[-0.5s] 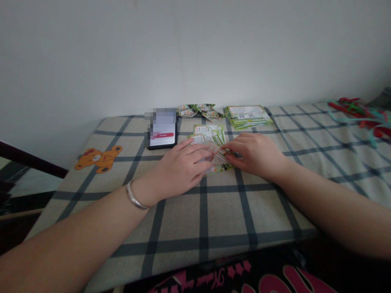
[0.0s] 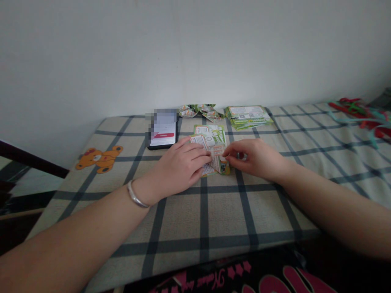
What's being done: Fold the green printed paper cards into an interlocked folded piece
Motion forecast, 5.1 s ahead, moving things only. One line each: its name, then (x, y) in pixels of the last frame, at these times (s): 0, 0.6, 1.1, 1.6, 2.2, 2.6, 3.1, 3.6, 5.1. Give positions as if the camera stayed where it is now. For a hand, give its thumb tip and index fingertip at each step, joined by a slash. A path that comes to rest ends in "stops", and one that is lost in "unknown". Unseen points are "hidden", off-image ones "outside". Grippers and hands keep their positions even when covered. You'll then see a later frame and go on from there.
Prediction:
left hand: (203, 168)/(211, 161) (203, 167)/(211, 160) (205, 166)/(210, 160) (207, 174)/(210, 163) (207, 173)/(205, 168) (207, 172)/(206, 168) (205, 167)/(202, 168) (207, 166)/(203, 167) (206, 165)/(206, 165)
right hand: (228, 159)/(224, 158) (229, 164)/(216, 154) (224, 166)/(217, 164) (219, 170)/(219, 170) (221, 169)/(221, 171) (220, 169)/(219, 172) (218, 170)/(216, 170) (218, 163)/(216, 167) (214, 162)/(216, 162)

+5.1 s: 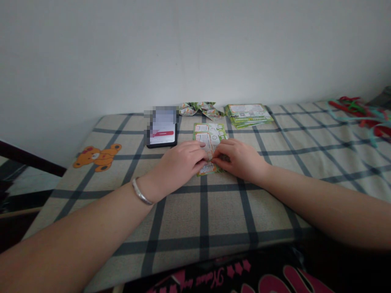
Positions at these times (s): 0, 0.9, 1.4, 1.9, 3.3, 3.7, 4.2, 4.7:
left hand: (206, 163)/(206, 163) (206, 168)/(209, 167) (206, 169)/(208, 167) (205, 168)/(208, 168) (190, 167)/(198, 175) (196, 160)/(203, 157) (203, 165)/(210, 156) (204, 169)/(206, 150)
right hand: (214, 160)/(216, 160) (216, 159)/(215, 159) (222, 163)/(213, 167) (231, 162)/(222, 167) (244, 158)/(236, 166) (239, 156)/(232, 158) (229, 157)/(220, 155) (222, 164)/(216, 158)

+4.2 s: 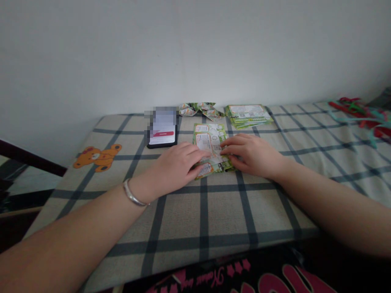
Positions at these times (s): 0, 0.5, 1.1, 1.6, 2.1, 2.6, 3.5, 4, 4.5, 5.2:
left hand: (203, 165)/(210, 156) (204, 169)/(206, 151) (205, 166)/(212, 153) (207, 159)/(210, 159) (202, 166)/(210, 164) (204, 170)/(208, 164) (203, 163)/(208, 164) (200, 162)/(206, 165) (200, 163)/(210, 169) (207, 171)/(204, 169)
right hand: (229, 158)/(220, 156) (222, 165)/(216, 158) (222, 163)/(223, 164) (226, 159)/(222, 158) (225, 162)/(223, 164) (222, 163)/(221, 164) (224, 164)/(217, 160) (222, 165)/(216, 162) (224, 168)/(221, 168) (221, 168)/(220, 169)

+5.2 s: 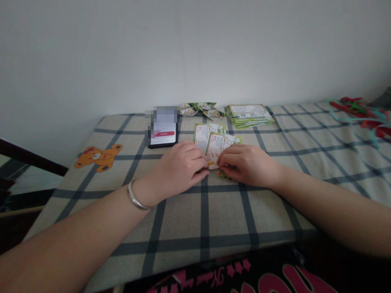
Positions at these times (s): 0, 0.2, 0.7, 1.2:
right hand: (222, 168)/(221, 169) (222, 166)/(222, 169) (218, 163)/(220, 164) (215, 161)/(219, 162)

